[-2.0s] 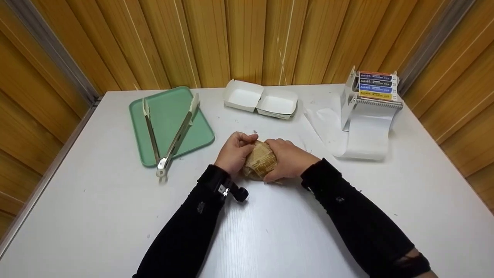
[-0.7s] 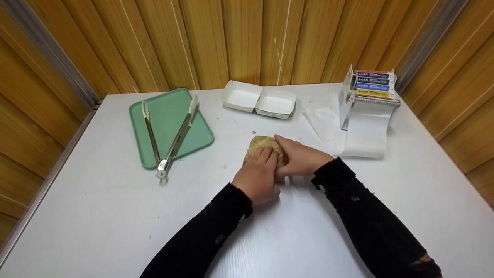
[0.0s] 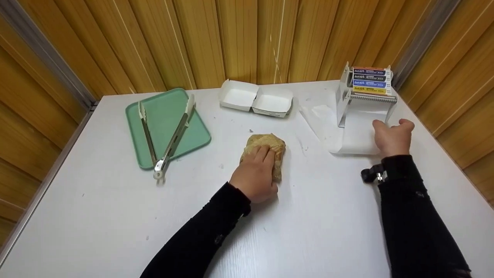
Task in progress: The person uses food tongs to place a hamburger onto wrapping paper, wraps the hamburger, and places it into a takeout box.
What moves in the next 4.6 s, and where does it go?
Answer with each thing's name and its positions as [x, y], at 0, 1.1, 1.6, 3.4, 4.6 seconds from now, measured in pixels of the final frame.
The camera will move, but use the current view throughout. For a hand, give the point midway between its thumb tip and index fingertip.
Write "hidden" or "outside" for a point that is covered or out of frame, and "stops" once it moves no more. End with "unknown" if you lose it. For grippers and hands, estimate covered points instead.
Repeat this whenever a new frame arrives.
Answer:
right hand: [394, 121] [379, 138] [377, 127] [394, 118] [371, 99]

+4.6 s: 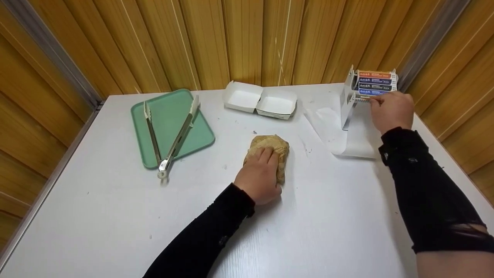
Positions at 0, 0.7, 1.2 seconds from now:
orange label sticker: [370, 99] [379, 95] [396, 84]
right hand: [376, 102] [390, 94] [396, 89]

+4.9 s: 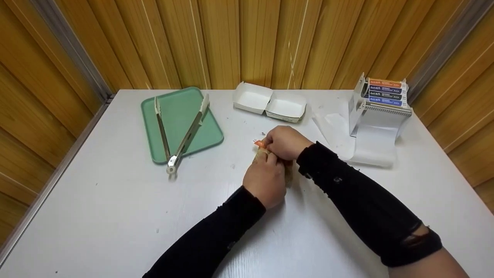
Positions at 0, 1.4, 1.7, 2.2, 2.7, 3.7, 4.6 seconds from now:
hamburger wrapped in brown paper: [276, 161] [274, 160] [274, 160] [276, 158] [279, 161] [276, 160] [292, 155]
orange label sticker: [262, 144] [261, 145] [262, 146] [268, 147] [272, 149] [277, 151] [298, 143]
left hand: [283, 175] [285, 175] [283, 179] [281, 170] [275, 148] [271, 151] [274, 146]
right hand: [272, 152] [276, 148] [277, 147] [289, 150] [289, 151] [281, 159] [297, 155]

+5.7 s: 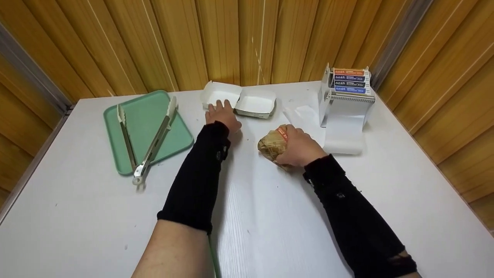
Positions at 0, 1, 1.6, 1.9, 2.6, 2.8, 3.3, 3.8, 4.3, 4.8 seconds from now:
hamburger wrapped in brown paper: [276, 146] [276, 145] [276, 145] [277, 145] [277, 144] [278, 142] [278, 128] [249, 131] [246, 146] [245, 152]
orange label sticker: [283, 134] [284, 134] [283, 134] [284, 134] [284, 134] [285, 132] [287, 120] [255, 123] [250, 139] [248, 142]
white and green clamshell takeout box: [239, 100] [236, 111] [234, 114] [233, 116] [236, 137] [237, 138] [237, 138] [236, 139] [247, 141] [248, 143]
left hand: [237, 114] [233, 122] [209, 130] [215, 137] [225, 166] [227, 167] [222, 153] [232, 158] stops
right hand: [286, 148] [287, 146] [286, 146] [287, 146] [288, 145] [287, 144] [287, 130] [259, 133] [255, 147] [252, 152]

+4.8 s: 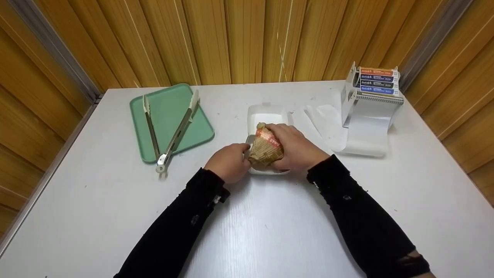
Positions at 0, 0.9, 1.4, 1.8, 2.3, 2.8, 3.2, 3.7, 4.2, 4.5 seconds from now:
hamburger wrapped in brown paper: [266, 148] [261, 155] [261, 158] [262, 161] [268, 159] [267, 157] [267, 155] [267, 151] stops
orange label sticker: [269, 138] [261, 147] [263, 150] [263, 150] [264, 149] [265, 148] [268, 147] [263, 142] stops
left hand: [252, 156] [261, 161] [263, 164] [262, 161] [264, 161] [264, 158] [265, 158] [269, 157] [269, 162] [269, 161]
right hand: [272, 148] [264, 156] [264, 162] [265, 166] [277, 160] [275, 160] [275, 159] [276, 148] [290, 117] [291, 117]

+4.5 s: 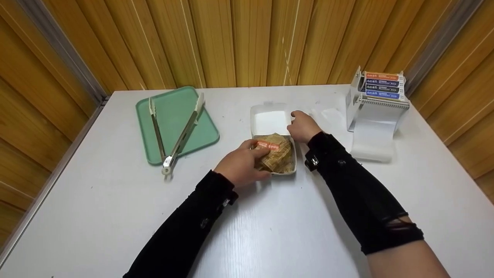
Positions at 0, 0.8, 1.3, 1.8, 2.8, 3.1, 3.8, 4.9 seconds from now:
white and green clamshell takeout box: [272, 137] [272, 134] [270, 142] [268, 145] stops
left hand: [274, 164] [273, 160] [272, 157] [256, 145] [259, 154] stops
right hand: [296, 121] [291, 118] [290, 126] [290, 134] [285, 146] [285, 152] stops

